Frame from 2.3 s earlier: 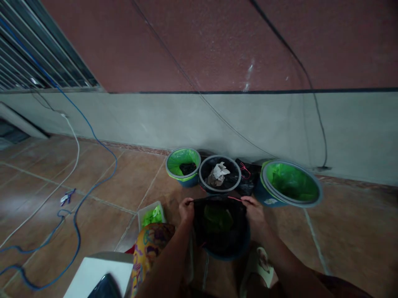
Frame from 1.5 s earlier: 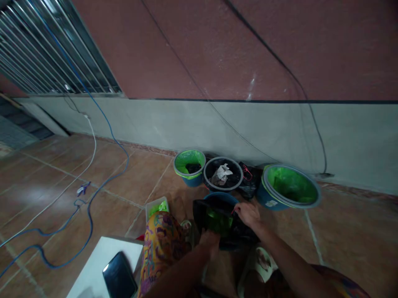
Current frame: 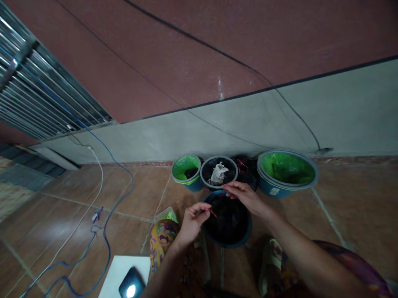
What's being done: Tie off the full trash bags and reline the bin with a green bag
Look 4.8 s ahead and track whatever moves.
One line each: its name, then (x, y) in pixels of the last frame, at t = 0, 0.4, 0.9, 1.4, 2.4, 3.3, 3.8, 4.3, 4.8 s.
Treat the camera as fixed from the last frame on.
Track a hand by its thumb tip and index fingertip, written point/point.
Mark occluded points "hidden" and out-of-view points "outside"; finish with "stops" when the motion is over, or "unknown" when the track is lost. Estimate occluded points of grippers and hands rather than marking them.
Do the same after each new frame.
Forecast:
left hand: (212, 211)/(212, 208) (211, 205)/(212, 202) (208, 196)/(210, 194) (213, 191)/(217, 181) unknown
right hand: (227, 185)/(223, 187) (220, 191)/(221, 198) (220, 186)/(219, 191) (211, 189)/(215, 197) (217, 185)/(214, 190) (230, 209)/(230, 213) (226, 197)/(218, 197) (227, 194)/(223, 196) (234, 195)/(233, 199)

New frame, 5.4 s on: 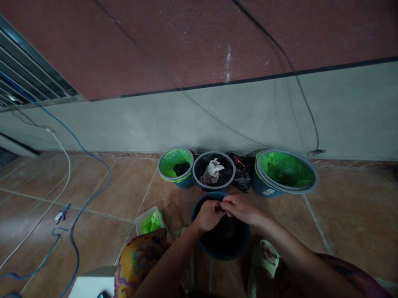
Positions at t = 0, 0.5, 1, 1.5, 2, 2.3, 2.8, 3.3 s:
left hand: (225, 212)/(228, 215) (225, 205)/(225, 213) (223, 202)/(222, 212) (215, 191)/(216, 201) (220, 206)/(220, 203) (218, 206)/(225, 206) (218, 199)/(221, 199) (212, 209)/(217, 212)
right hand: (222, 204)/(227, 213) (225, 193)/(222, 194) (226, 205)/(221, 206) (221, 203)/(222, 210) (224, 206)/(226, 213) (227, 203)/(218, 201) (221, 200)/(219, 205) (234, 205)/(229, 208)

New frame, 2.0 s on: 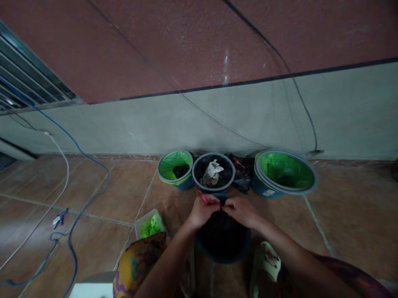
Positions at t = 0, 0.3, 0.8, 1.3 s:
left hand: (220, 209)/(220, 205) (218, 208)/(225, 208) (218, 201)/(221, 201) (212, 211)/(217, 214)
right hand: (224, 208)/(226, 215) (227, 205)/(218, 203) (221, 202)/(220, 208) (234, 207)/(230, 210)

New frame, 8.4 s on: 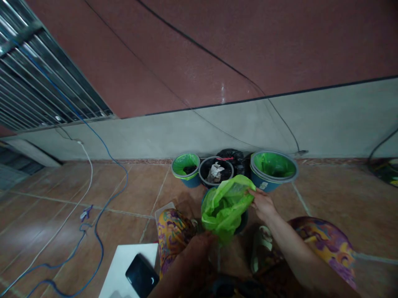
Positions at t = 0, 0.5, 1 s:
green plastic bag: (227, 207) (241, 214) (241, 201)
left hand: (210, 254)/(221, 242) (228, 213)/(217, 202) (196, 197)/(197, 192)
right hand: (246, 189)/(248, 189) (249, 195)/(247, 194) (281, 180)/(279, 180)

